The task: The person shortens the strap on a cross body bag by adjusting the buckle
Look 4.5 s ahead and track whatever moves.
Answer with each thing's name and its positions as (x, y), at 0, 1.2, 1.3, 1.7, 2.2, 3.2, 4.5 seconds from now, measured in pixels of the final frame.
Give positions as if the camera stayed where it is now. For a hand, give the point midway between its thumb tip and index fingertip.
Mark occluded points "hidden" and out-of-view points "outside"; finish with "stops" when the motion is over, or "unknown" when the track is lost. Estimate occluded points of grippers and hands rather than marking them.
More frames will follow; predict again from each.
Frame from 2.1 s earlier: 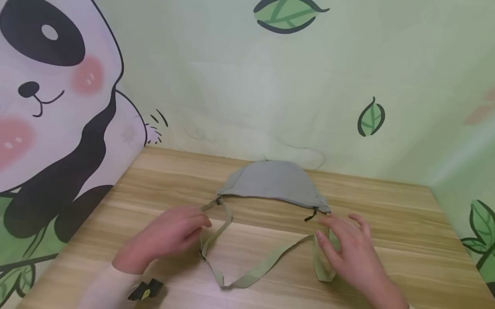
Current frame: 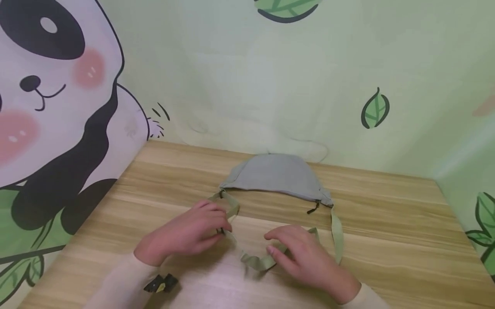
left hand: (226, 228) (240, 223) (240, 222) (241, 208) (241, 202) (251, 205) (256, 209)
right hand: (262, 236) (268, 232) (271, 229) (279, 219) (282, 217) (280, 214) (267, 212)

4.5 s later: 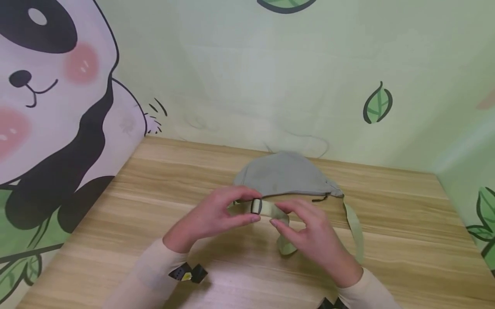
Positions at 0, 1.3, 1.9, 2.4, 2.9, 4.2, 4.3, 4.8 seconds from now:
left hand: (257, 207) (261, 215) (263, 217) (261, 218) (262, 218) (258, 213) stops

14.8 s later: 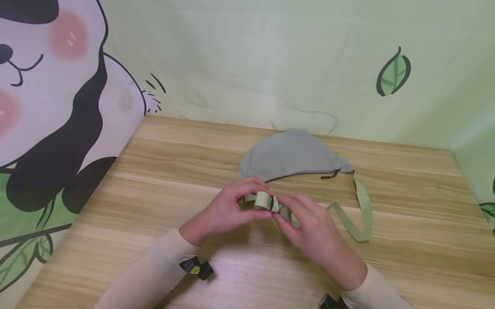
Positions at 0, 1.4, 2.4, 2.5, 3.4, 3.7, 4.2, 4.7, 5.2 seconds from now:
right hand: (269, 202) (271, 204) (273, 205) (273, 205) (279, 206) (277, 207) stops

